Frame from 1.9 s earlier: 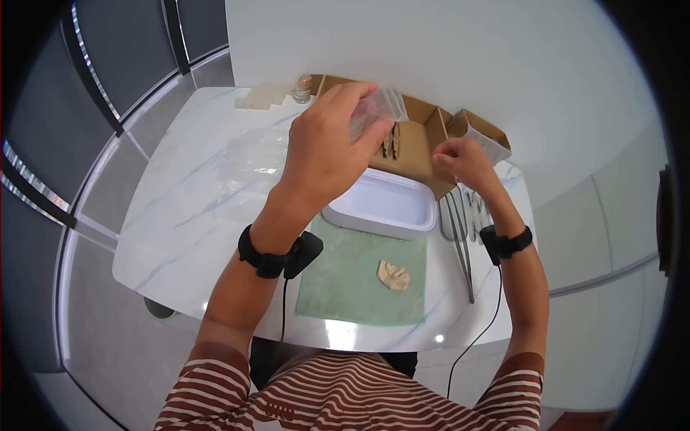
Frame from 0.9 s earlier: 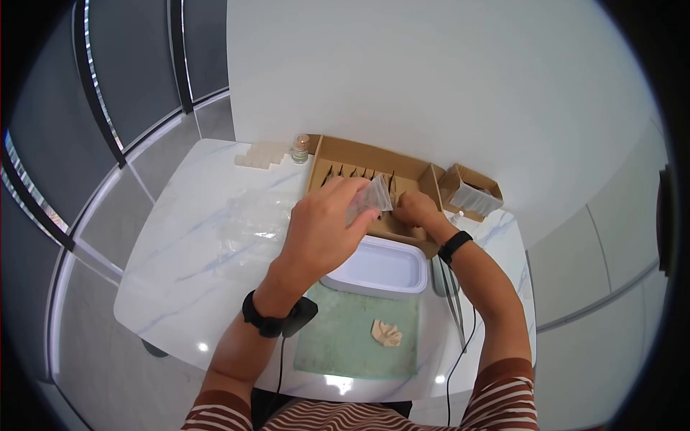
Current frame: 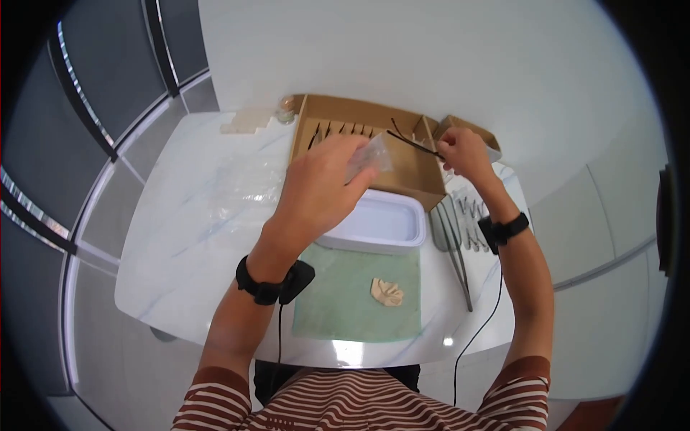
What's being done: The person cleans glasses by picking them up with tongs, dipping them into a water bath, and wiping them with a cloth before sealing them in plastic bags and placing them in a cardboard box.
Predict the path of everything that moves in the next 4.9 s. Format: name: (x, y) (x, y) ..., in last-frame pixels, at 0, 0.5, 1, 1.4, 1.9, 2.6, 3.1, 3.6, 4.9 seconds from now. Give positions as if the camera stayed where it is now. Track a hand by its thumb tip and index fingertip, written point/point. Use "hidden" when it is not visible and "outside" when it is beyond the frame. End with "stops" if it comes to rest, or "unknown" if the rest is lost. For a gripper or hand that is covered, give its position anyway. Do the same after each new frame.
black-framed glasses: (416, 143) (485, 208) (465, 219) (459, 224) (450, 240) (419, 304) (416, 277) (422, 254) (488, 308)
clear plastic zip bag: (370, 157) (379, 177) (392, 196) (407, 200) (416, 215) (395, 280) (385, 256) (393, 243) (475, 294)
left hand: (367, 172)/(359, 142) (377, 190)/(376, 163) (392, 209)/(394, 179) (412, 218)/(411, 186) (431, 226)/(419, 194) (390, 259)/(385, 247) (395, 219)/(392, 213) (396, 208)/(391, 206) (445, 294)/(451, 280)
right hand: (443, 144)/(442, 150) (484, 193)/(481, 203) (472, 196)/(472, 207) (452, 184)/(454, 198) (456, 185)/(454, 185) (410, 259)/(404, 244) (408, 227)/(408, 219) (418, 212)/(414, 207) (495, 299)/(496, 280)

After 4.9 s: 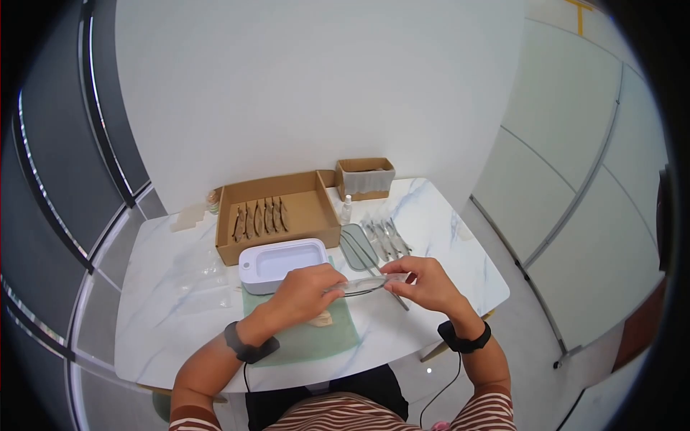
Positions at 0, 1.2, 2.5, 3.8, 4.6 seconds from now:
black-framed glasses: (362, 289) (418, 254) (423, 230) (407, 235) (407, 235)
clear plastic zip bag: (364, 286) (417, 250) (422, 228) (405, 232) (405, 232)
clear plastic zip bag: (204, 301) (204, 301) (204, 301) (204, 301) (221, 298)
left hand: (339, 295)/(341, 283) (417, 273)/(410, 266) (417, 265)/(412, 256) (386, 265)/(385, 265) (212, 304)/(211, 293)
right hand: (389, 284)/(385, 270) (421, 262)/(420, 263) (438, 234)/(438, 236) (426, 228)/(426, 225) (229, 301)/(224, 297)

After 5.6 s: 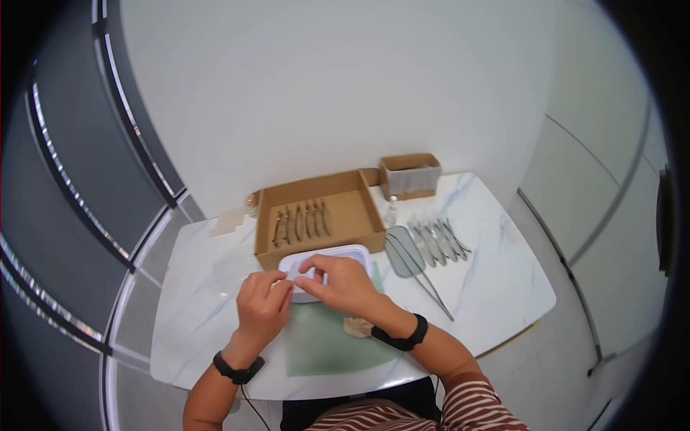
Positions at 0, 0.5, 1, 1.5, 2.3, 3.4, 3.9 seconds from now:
clear plastic zip bag: (292, 282) (297, 283) (285, 287) (290, 282) (286, 292) (296, 253) (263, 232)
left hand: (290, 290)/(290, 286) (296, 297)/(292, 277) (273, 298)/(271, 275) (299, 306)/(282, 259) (296, 301)/(285, 275) (310, 263)/(300, 242) (273, 242)/(261, 226)
right hand: (301, 281)/(306, 270) (301, 279)/(304, 276) (297, 288)/(301, 286) (300, 280)/(298, 276) (291, 302)/(290, 286) (309, 254)/(308, 242) (323, 229)/(342, 228)

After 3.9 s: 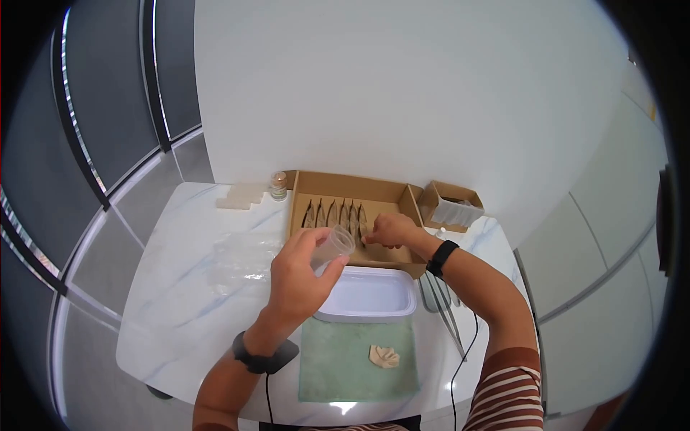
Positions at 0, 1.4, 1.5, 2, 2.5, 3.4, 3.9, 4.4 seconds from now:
black-framed glasses: (362, 224) (403, 225) (406, 246) (419, 290) (425, 327) (396, 314) stops
clear plastic zip bag: (334, 245) (350, 260) (352, 264) (374, 293) (415, 329) (411, 311) (406, 311) (400, 311)
left hand: (339, 258)/(328, 233) (349, 272)/(342, 248) (352, 276)/(346, 253) (374, 304)/(372, 281) (407, 342)/(415, 319) (407, 288)/(408, 283) (412, 281)/(410, 273) (404, 278)/(402, 273)
right hand: (364, 241)/(383, 244) (434, 222)/(433, 229) (441, 241)/(440, 249) (456, 286)/(455, 294) (462, 323)/(459, 326) (461, 285)/(457, 263) (415, 285)/(413, 273) (420, 281)/(418, 280)

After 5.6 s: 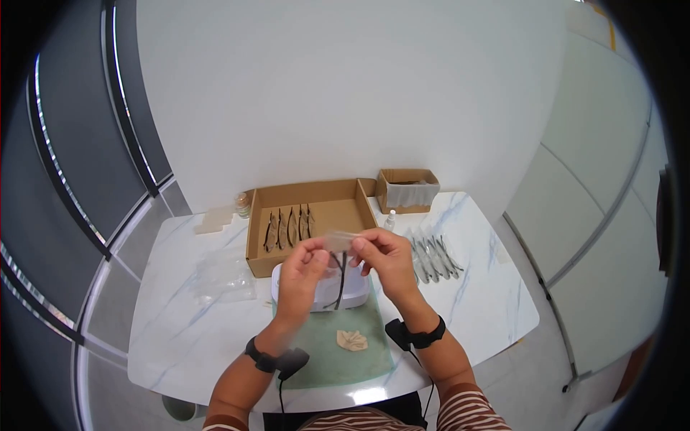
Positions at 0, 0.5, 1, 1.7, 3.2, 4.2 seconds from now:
black-framed glasses: (340, 281) (378, 273) (388, 287) (430, 285) (458, 253) (458, 254)
clear plastic zip bag: (334, 275) (382, 268) (381, 273) (422, 279) (457, 250) (457, 251)
left hand: (324, 253)/(327, 243) (369, 296)/(360, 277) (399, 292)/(388, 286) (431, 281)/(427, 283) (450, 293)/(450, 294) (413, 282)/(402, 287)
right hand: (356, 240)/(350, 243) (422, 243)/(421, 226) (401, 325)/(411, 309) (452, 307)/(458, 303) (469, 268)/(470, 272) (479, 251)/(486, 256)

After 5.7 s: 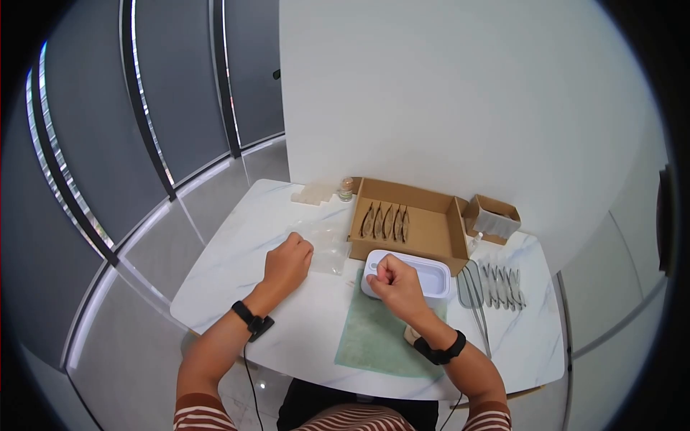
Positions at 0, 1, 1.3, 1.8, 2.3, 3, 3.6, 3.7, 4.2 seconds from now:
black-framed glasses: (405, 225) (405, 225) (405, 225) (405, 225) (405, 222) (412, 224) (441, 233) (442, 260) (436, 328)
clear plastic zip bag: (322, 260) (396, 293) (395, 287) (378, 273) (376, 271) (374, 271) (380, 273) (383, 282) (394, 311)
left hand: (310, 254)/(309, 254) (398, 307)/(407, 277) (398, 298)/(399, 273) (380, 283)/(378, 258) (374, 280)/(375, 254) (372, 281)/(373, 254) (380, 283)/(381, 261) (382, 293)/(384, 271) (395, 321)/(402, 301)
right hand: (369, 276)/(382, 280) (399, 302)/(393, 301) (408, 292)/(403, 291) (422, 240)/(426, 239) (399, 238)/(417, 239) (427, 235)/(431, 232) (465, 241)/(470, 243) (474, 268)/(479, 272) (466, 332)/(469, 334)

